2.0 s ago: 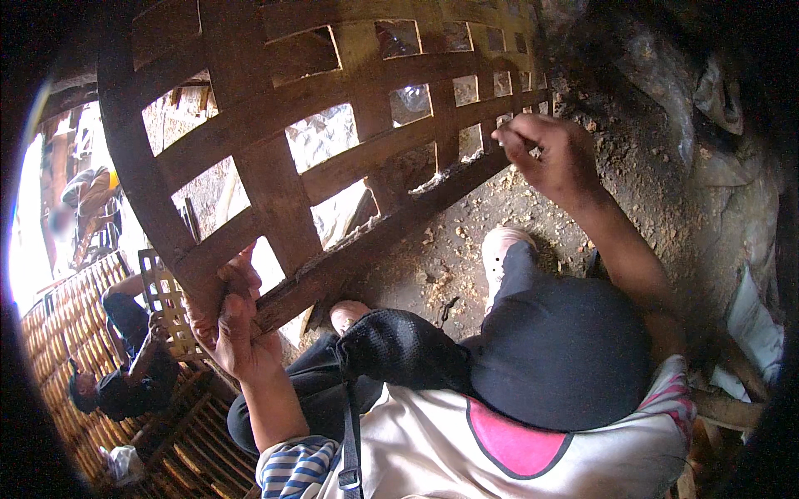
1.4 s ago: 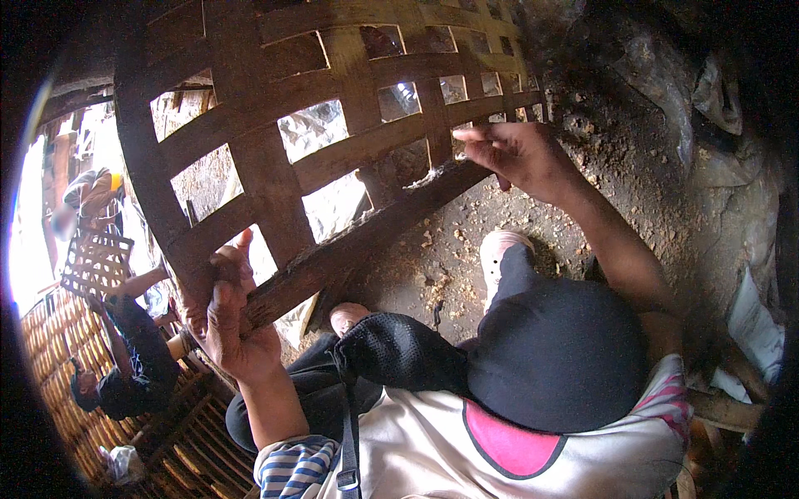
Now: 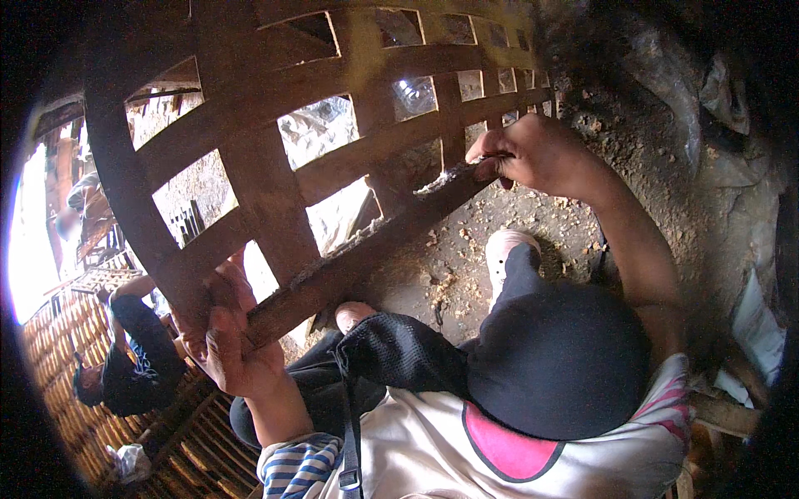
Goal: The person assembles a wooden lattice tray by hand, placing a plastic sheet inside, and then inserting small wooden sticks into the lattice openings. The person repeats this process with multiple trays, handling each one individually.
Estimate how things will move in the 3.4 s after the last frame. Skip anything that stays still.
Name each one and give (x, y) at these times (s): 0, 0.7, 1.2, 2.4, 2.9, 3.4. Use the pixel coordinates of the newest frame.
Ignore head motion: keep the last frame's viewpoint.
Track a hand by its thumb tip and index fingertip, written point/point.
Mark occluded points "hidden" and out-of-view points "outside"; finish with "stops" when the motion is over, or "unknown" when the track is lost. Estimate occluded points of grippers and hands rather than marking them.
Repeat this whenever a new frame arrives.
woven bamboo lattice tray: (372, 82) (369, 72) (380, 72) (413, 73) (417, 58) (402, 63)
left hand: (220, 334)/(183, 268) (209, 320)/(180, 255) (218, 337)/(172, 269) (233, 366)/(169, 278) (209, 345)/(163, 270) (223, 371)/(171, 281)
right hand: (489, 165)/(478, 156) (507, 101)/(509, 120) (510, 151)/(506, 145) (502, 148)/(510, 147) (500, 153)/(494, 138) (501, 158)/(509, 147)

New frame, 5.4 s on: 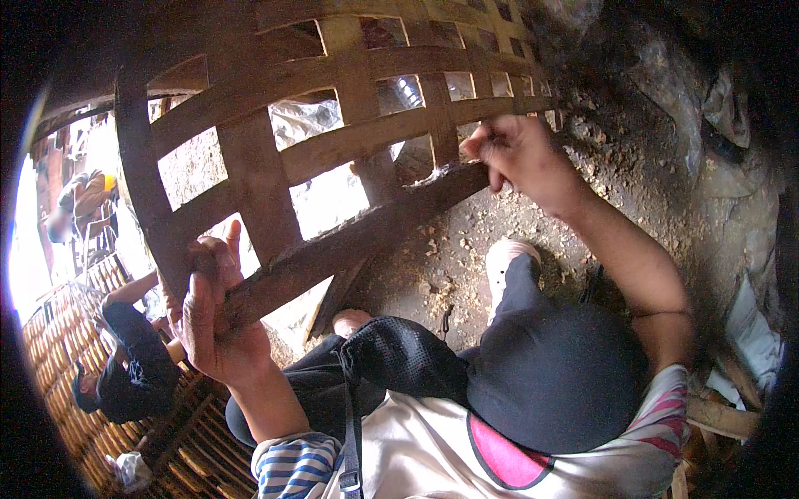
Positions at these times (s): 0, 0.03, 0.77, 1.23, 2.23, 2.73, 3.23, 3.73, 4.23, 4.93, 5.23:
left hand: (194, 293)/(185, 249) (194, 293)/(185, 248) (189, 277)/(189, 232) (192, 270)/(181, 225) (194, 264)/(179, 219) (194, 269)/(177, 225) (190, 268)/(211, 237) (194, 264)/(185, 220) (193, 264)/(209, 227) (197, 252)/(199, 218) (197, 256)/(200, 217)
right hand: (465, 144)/(471, 155) (467, 141)/(475, 153) (459, 154)/(464, 156) (430, 147)/(432, 142) (413, 161)/(423, 161) (497, 129)/(497, 118) (454, 158)/(453, 156) (452, 142)/(437, 126) (432, 143)/(437, 126) (432, 185)/(419, 169) (424, 177)/(421, 173)

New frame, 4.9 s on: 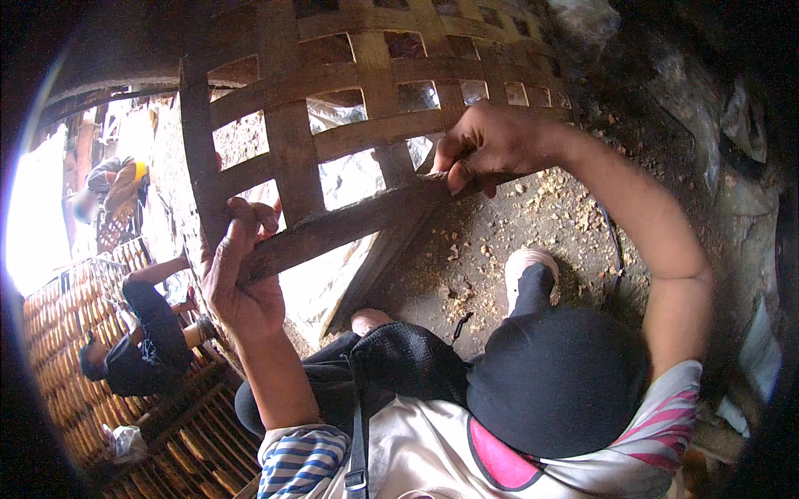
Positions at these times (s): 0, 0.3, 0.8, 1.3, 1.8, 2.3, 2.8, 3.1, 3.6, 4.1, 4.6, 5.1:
woven bamboo lattice tray: (377, 75) (379, 78) (386, 72) (390, 70) (400, 67) (400, 65) (414, 59) (415, 58) (423, 49) (423, 48) (426, 43) (426, 67)
left hand: (232, 231)/(236, 201) (231, 233)/(237, 200) (230, 232)/(228, 187) (226, 250)/(220, 198) (228, 248)/(230, 200) (224, 251)/(211, 192) (219, 261)/(210, 191) (220, 266)/(205, 194) (216, 262)/(205, 182) (220, 270)/(208, 185) (226, 271)/(224, 226) (210, 263)/(229, 205)
right hand: (452, 189)/(441, 175) (445, 181)/(442, 178) (434, 137)/(452, 140) (438, 179)/(438, 181) (443, 143)/(454, 141) (465, 174)/(469, 163) (422, 220)/(419, 206) (475, 187)/(479, 171) (511, 199)/(494, 159) (438, 301)/(383, 191) (459, 302)/(397, 223) (549, 184)/(563, 134)

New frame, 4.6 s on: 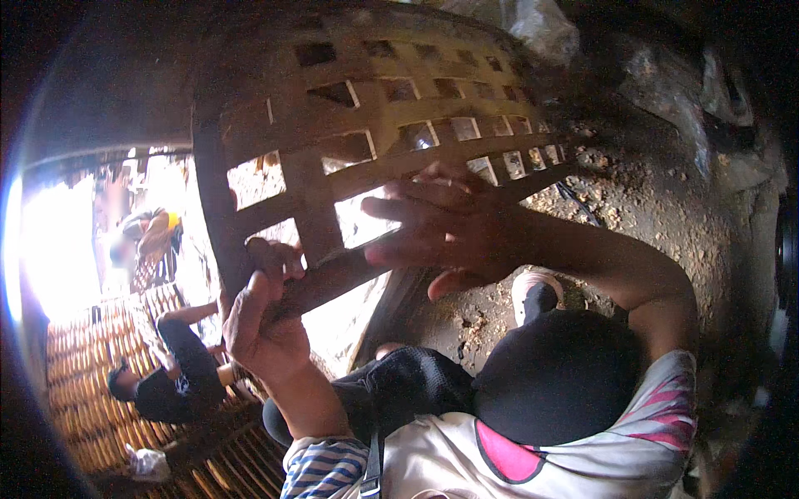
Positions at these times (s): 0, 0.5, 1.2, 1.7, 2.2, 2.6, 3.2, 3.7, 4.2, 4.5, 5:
woven bamboo lattice tray: (378, 115) (392, 128) (543, 18) (440, 104) (385, 153) (400, 154) (379, 157) (378, 156) (380, 167) stops
left hand: (256, 276)/(256, 250) (246, 277)/(259, 239) (208, 16)/(212, 19) (183, 121)/(185, 105) (197, 185)/(186, 150) (225, 172)/(190, 108) (233, 207)/(210, 153) (237, 200)/(201, 149) unknown
right hand: (431, 306)/(374, 246) (528, 206)/(532, 158) unknown

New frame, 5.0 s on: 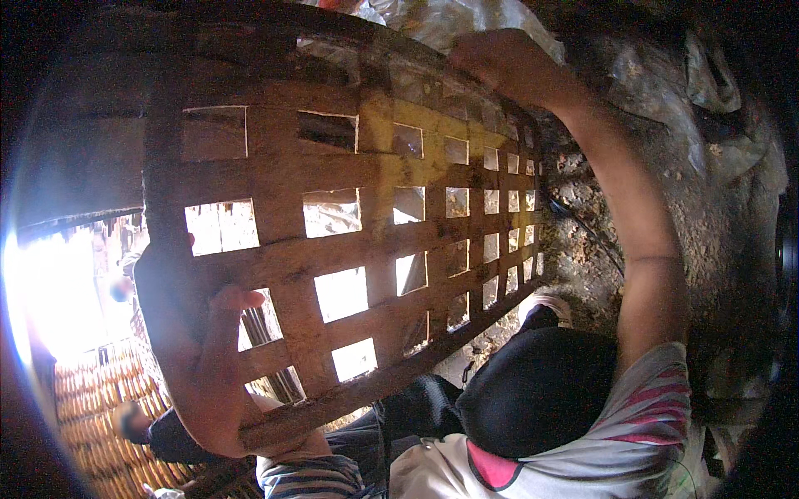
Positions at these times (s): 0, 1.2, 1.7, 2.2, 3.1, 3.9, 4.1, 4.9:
woven bamboo lattice tray: (377, 210) (366, 211) (376, 214) (386, 207) (356, 199) (387, 197) (391, 195) (378, 123)
right hand: (463, 70)/(468, 62) (525, 116)/(524, 100) (519, 113)/(506, 102) (415, 69)/(420, 35) (502, 6)/outside (448, 67)/(403, 34) (471, 84)/(445, 44) outside

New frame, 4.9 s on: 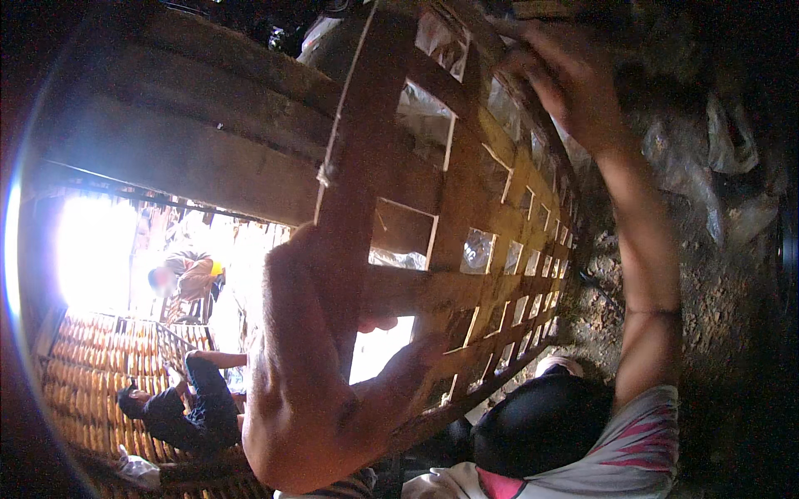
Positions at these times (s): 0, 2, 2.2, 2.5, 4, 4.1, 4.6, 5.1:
woven bamboo lattice tray: (481, 218) (476, 262) (476, 266) (479, 273) (472, 278) (476, 275) (461, 287) (459, 286)
left hand: (410, 311)/(355, 222) (353, 316)/(325, 295) (356, 320)/(327, 300) (354, 332)/(321, 314) (354, 338)/(325, 317) (354, 334)/(324, 314) (357, 336)/(323, 317) (356, 332)/(331, 313)
right hand: (514, 73)/(515, 24) (567, 297)/(567, 290) (563, 301)/(568, 297) (564, 301)/(568, 298) (543, 325)/(548, 316) (541, 326)/(548, 317) (540, 320)/(545, 317) (532, 322)/(538, 318)

